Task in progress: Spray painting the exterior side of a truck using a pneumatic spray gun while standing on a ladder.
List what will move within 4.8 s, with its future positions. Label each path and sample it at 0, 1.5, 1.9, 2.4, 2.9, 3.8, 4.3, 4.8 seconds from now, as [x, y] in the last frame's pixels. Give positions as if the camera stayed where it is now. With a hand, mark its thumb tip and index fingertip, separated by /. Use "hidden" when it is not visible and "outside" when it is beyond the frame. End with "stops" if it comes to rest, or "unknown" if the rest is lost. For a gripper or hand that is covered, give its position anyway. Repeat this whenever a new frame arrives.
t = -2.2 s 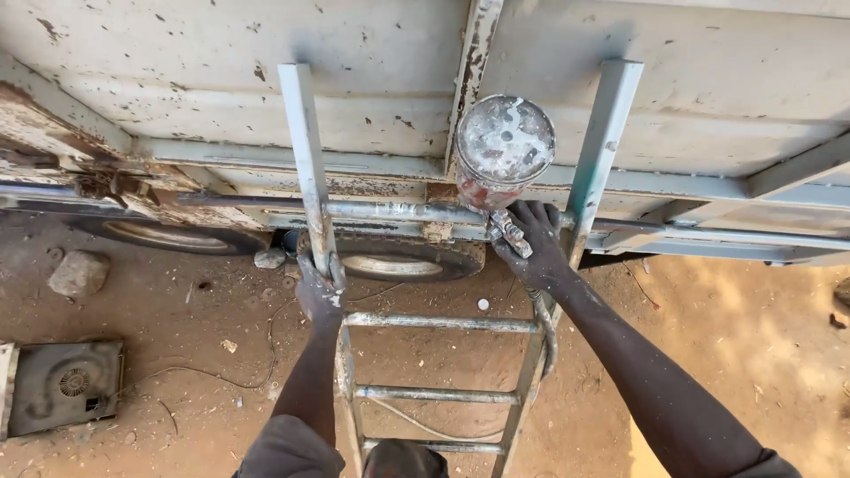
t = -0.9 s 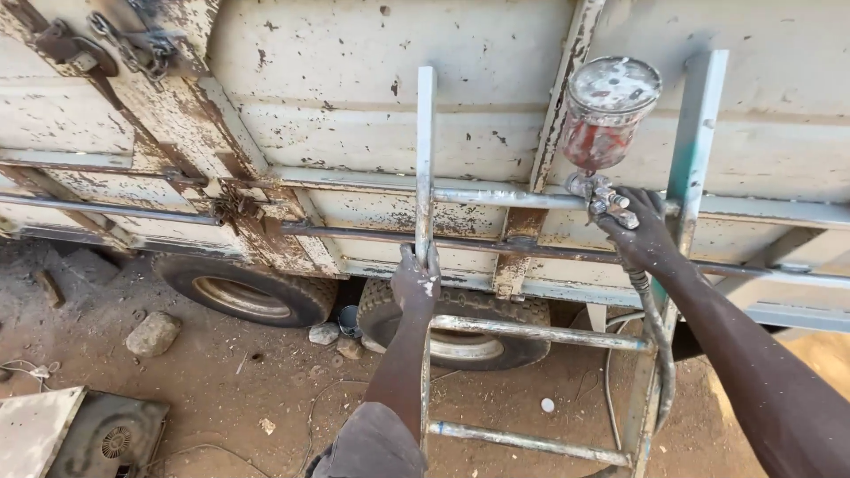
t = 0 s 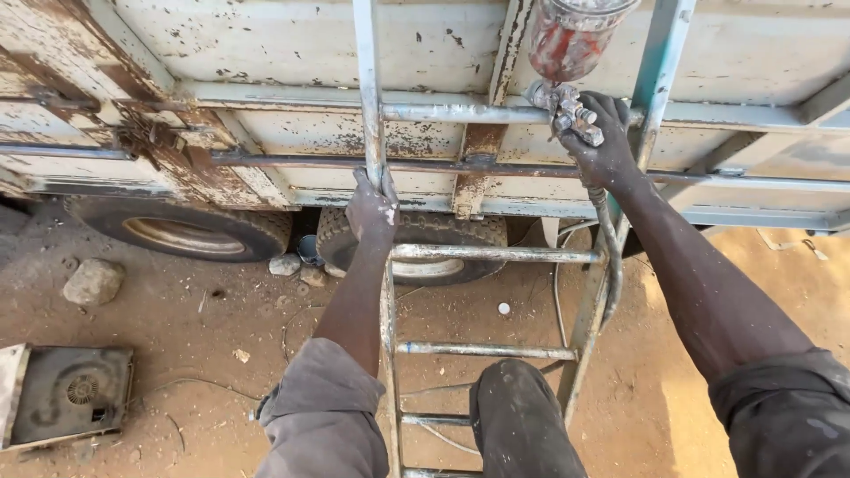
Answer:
spray gun with red paint cup: [568, 73] [589, 75] [605, 121] outside outside outside outside outside
grey air hose: [615, 272] [614, 242] [622, 342] [664, 300] [495, 280] [318, 232] [343, 252] [528, 309]
left hand: [387, 172]/[368, 177] [333, 222]/[333, 186] [495, 229]/[495, 208] unknown
right hand: [561, 138]/[572, 108] [593, 135]/[609, 96] [576, 224]/[605, 187] outside outside outside [256, 12]/[264, 33] [587, 84]/[566, 106]

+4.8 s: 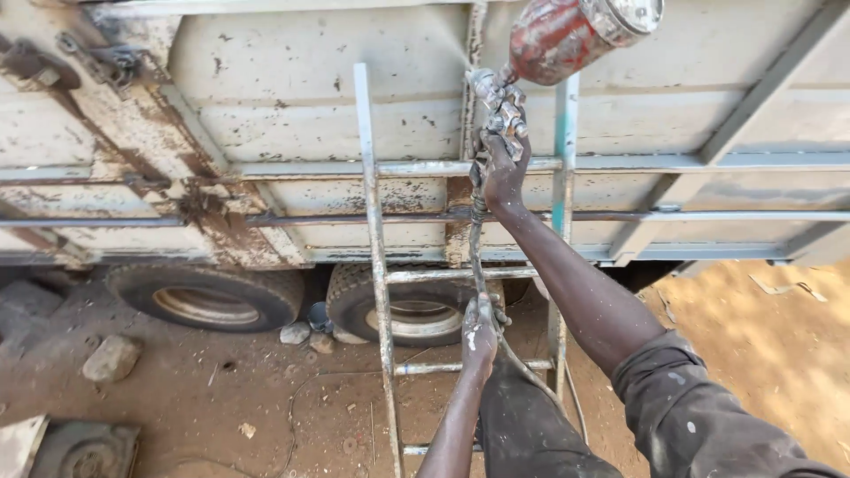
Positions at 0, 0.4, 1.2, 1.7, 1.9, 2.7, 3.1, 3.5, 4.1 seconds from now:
spray gun with red paint cup: [529, 73] [606, 90] [592, 57] [682, 85] [782, 77] [661, 84] [833, 66] outside [728, 68]
grey air hose: [478, 279] [540, 280] [545, 269] [580, 281] [620, 265] [577, 266] [634, 247] [684, 241] [611, 269]
left hand: [483, 293]/[498, 297] [540, 308]/[554, 318] [549, 297]/[557, 307] [585, 321]/[565, 313] [619, 312]/[603, 293] [594, 305]/[584, 284] [624, 293]/[617, 273] [670, 284]/[656, 261] [612, 316]/[611, 308]
right hand: [483, 127]/[477, 141] [579, 148]/[577, 137] [554, 127]/[572, 85] [643, 147]/[646, 135] [703, 125]/[710, 129] [614, 158]/[623, 167] [745, 112]/[741, 121] outside/[843, 124] [666, 131]/[664, 135]

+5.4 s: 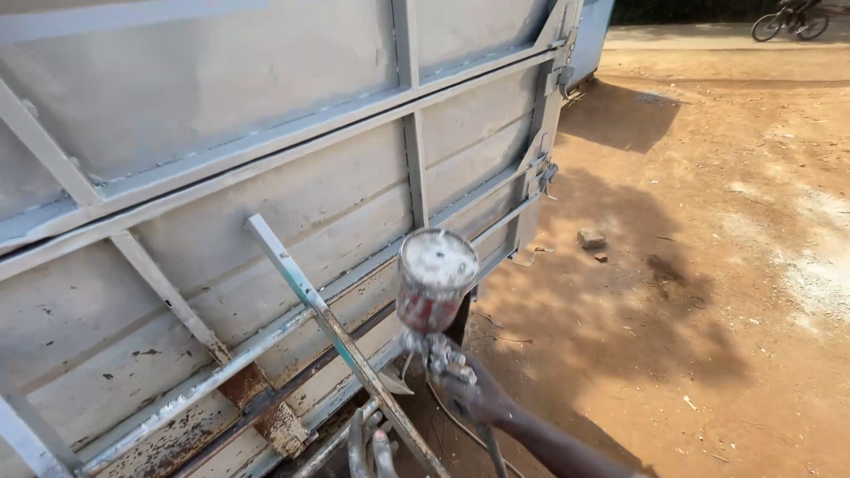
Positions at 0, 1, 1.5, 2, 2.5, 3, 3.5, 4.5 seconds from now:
spray gun with red paint cup: [433, 316] [481, 376] [502, 402] [503, 398] [498, 391] [480, 215] [454, 178] [456, 221]
grey air hose: [495, 454] hidden hidden hidden outside [463, 400] [433, 354] [437, 370]

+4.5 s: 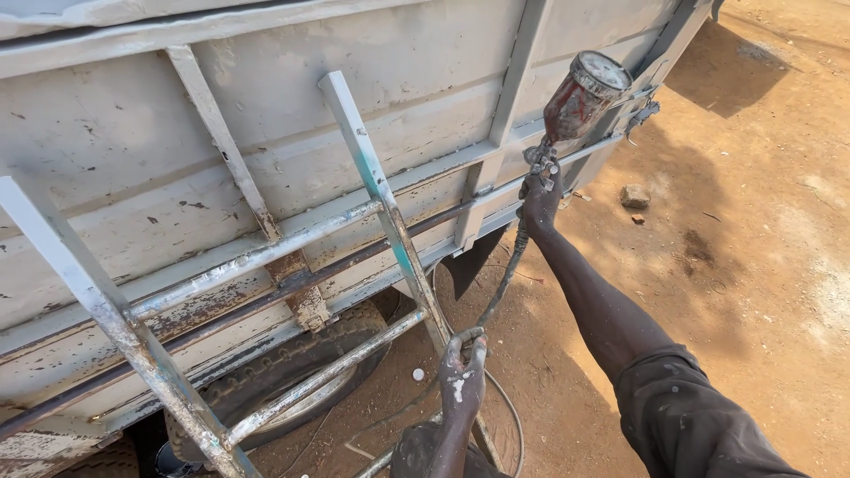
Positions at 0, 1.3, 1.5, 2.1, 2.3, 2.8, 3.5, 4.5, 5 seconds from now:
spray gun with red paint cup: [562, 130] [503, 174] [543, 162] [548, 152] [592, 150] [523, 164] [498, 170] [588, 127] [582, 127]
grey air hose: [498, 295] [506, 342] [510, 330] [507, 318] [505, 305] [516, 320] [501, 318] [503, 286] [522, 312]
left hand: [478, 338]/[482, 330] [473, 348]/[477, 341] [470, 350]/[474, 343] [468, 352]/[471, 345] [466, 348]/[469, 341] [496, 322]/[480, 297] [502, 337]/[488, 319] [519, 324]/[492, 296] [519, 346]/[504, 322]
right hand: [530, 177]/[538, 160] [491, 219]/[495, 227] [520, 210]/[525, 206] [521, 200]/[524, 206] [548, 192]/[554, 190] [508, 220]/[505, 226] [488, 221]/[485, 231] [543, 178]/[549, 176] [546, 189]/[547, 196]

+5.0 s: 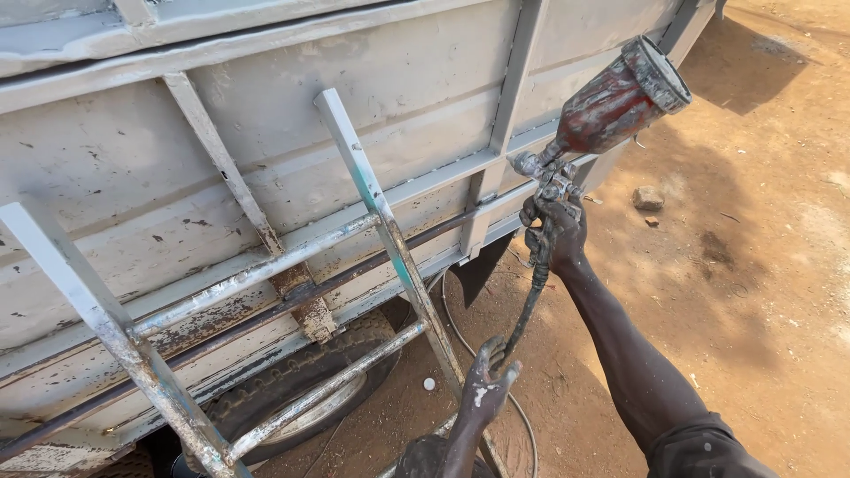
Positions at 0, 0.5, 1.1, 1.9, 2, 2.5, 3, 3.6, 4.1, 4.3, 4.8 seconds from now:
spray gun with red paint cup: [574, 143] [573, 209] [543, 233] [554, 169] [548, 163] [551, 154] [573, 133] [557, 125] [589, 140] [622, 101] [468, 303]
grey air hose: [519, 329] [511, 389] [500, 394] [504, 347] [501, 345] [494, 334] [498, 318] [501, 322] [513, 344] [521, 321] [527, 442]
left hand: [517, 363]/[503, 338] [445, 388]/[441, 374] [404, 419]/[395, 404] [466, 369]/[468, 358] [462, 371]/[465, 360] [461, 365]/[463, 354] [463, 359]/[464, 348] [458, 367]/[460, 356] [402, 352]/[384, 328] [348, 387]/[320, 369] [343, 393]/[317, 373]
right hand: [539, 205]/[541, 212] [523, 260]/[524, 252] [529, 300]/[522, 286] [526, 222]/[523, 226] [524, 220]/[523, 223] [519, 212]/[517, 214] [536, 195]/[545, 193] [527, 189]/[522, 195] [567, 199]/[547, 199] [574, 171]/[564, 175] [478, 341]/[483, 310]

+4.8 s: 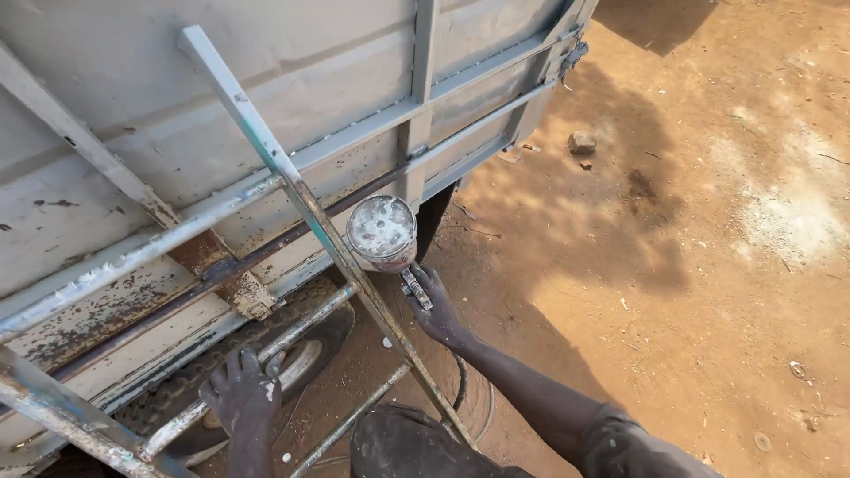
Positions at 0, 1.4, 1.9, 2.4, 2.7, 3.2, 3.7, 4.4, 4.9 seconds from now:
spray gun with red paint cup: [394, 259] [383, 358] [440, 407] [486, 445] [494, 462] outside outside outside outside
grey air hose: [461, 385] [428, 462] outside outside outside outside outside outside outside
left hand: [275, 367]/[245, 351] [323, 441]/[301, 435] outside [319, 456]/[324, 457] [384, 456]/[366, 457] [412, 475]/[399, 477] outside outside outside
right hand: [408, 296]/[410, 265] [395, 378]/[393, 376] unknown

